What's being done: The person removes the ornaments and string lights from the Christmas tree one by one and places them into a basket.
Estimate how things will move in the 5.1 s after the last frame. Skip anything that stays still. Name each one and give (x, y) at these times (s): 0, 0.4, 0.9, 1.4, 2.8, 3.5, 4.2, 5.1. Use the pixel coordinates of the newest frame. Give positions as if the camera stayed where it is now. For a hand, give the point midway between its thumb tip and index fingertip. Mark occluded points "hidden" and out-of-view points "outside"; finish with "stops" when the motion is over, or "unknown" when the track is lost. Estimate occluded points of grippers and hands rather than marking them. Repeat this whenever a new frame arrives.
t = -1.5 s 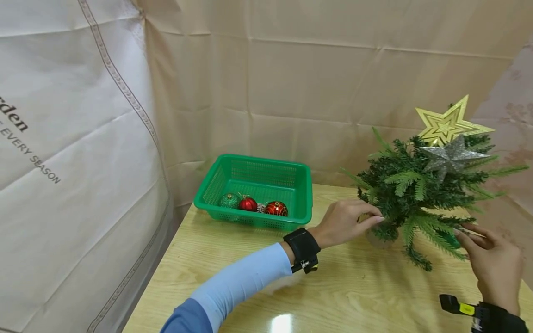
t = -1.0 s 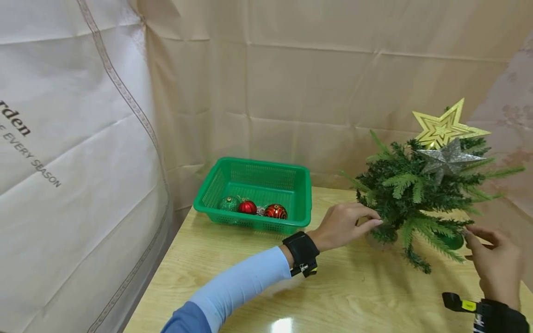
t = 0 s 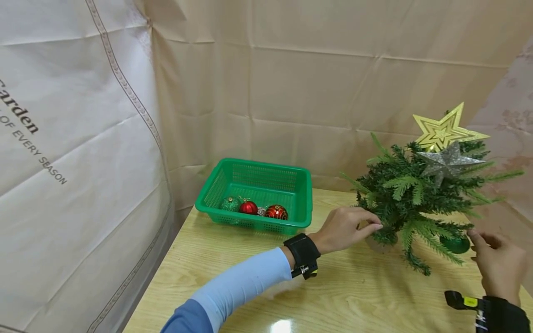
green glitter ball ornament: (455, 242) (466, 237) (464, 247) (453, 265) (455, 294) (411, 277) (385, 272) (359, 254)
left hand: (380, 226) (380, 226) (380, 227) (380, 226) (380, 227) (385, 235) (387, 261) (362, 240)
right hand: (473, 229) (495, 222) (494, 231) (478, 245) (479, 271) (425, 257) (393, 250) (372, 237)

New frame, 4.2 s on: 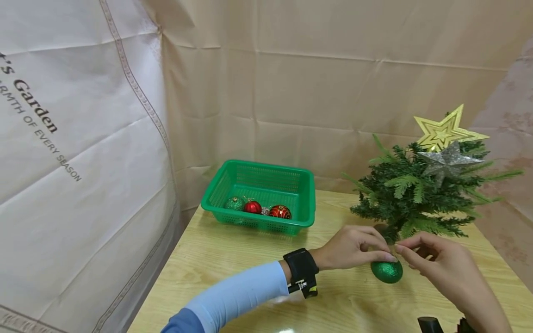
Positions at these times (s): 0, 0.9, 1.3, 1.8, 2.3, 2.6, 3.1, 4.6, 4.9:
green glitter ball ornament: (387, 269) (361, 251) (334, 219) (317, 207) (308, 204) (305, 204) (302, 204) (290, 200) (291, 200)
left hand: (388, 258) (364, 238) (336, 209) (318, 196) (309, 193) (306, 193) (302, 193) (292, 188) (293, 189)
right hand: (394, 247) (374, 235) (348, 239) (311, 227) (306, 227) stops

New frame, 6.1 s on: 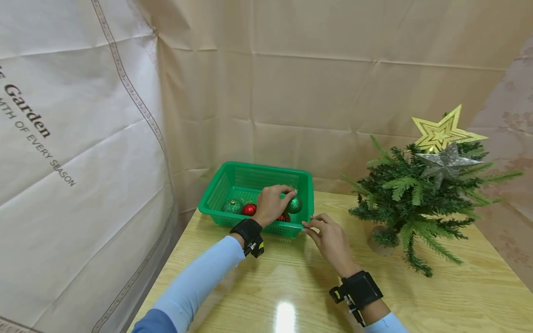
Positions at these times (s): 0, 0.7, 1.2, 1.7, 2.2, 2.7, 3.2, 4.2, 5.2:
left hand: (297, 192) (300, 197) (300, 197) (301, 198) (300, 199) (300, 203) (299, 208) (365, 201) (393, 202)
right hand: (304, 228) (304, 228) (304, 228) (304, 228) (304, 228) (304, 229) (304, 229) (381, 208) (476, 159)

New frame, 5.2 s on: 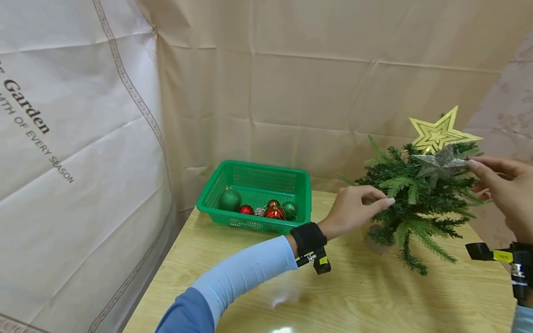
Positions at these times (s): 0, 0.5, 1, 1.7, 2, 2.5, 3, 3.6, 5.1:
silver glitter star: (440, 165) (440, 166) (448, 158) (435, 157) (417, 167) (399, 180) (384, 178) (351, 172) (325, 180)
left hand: (389, 201) (393, 200) (391, 202) (389, 197) (386, 186) (378, 191) (363, 187) (336, 184) (313, 188)
right hand: (471, 159) (471, 163) (480, 153) (475, 159) (457, 167) (435, 177) (421, 186) (321, 230) (302, 227)

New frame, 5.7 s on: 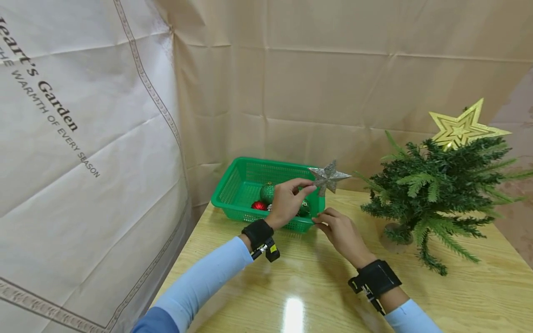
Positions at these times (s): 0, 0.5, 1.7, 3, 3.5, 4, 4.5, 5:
silver glitter star: (328, 177) (311, 180) (281, 181) (254, 185) (248, 189) (245, 193) (245, 197) (244, 201)
left hand: (316, 186) (300, 189) (271, 190) (244, 191) (238, 193) (235, 195) stops

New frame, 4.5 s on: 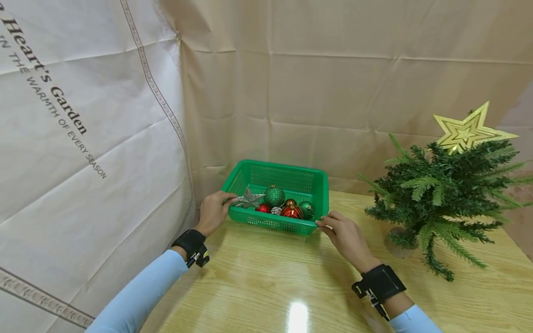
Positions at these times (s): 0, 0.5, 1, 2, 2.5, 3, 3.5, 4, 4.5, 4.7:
gold star tree topper: (465, 132) (465, 132) (465, 132) (465, 132) (465, 132) (465, 132) (464, 132) (474, 115) (469, 102) (443, 116)
left hand: (238, 199) (240, 200) (240, 201) (289, 199) (396, 201) (420, 198) (422, 200) (422, 203) (414, 201) (397, 189)
right hand: (319, 229) (319, 229) (319, 229) (359, 208) (523, 122) unknown

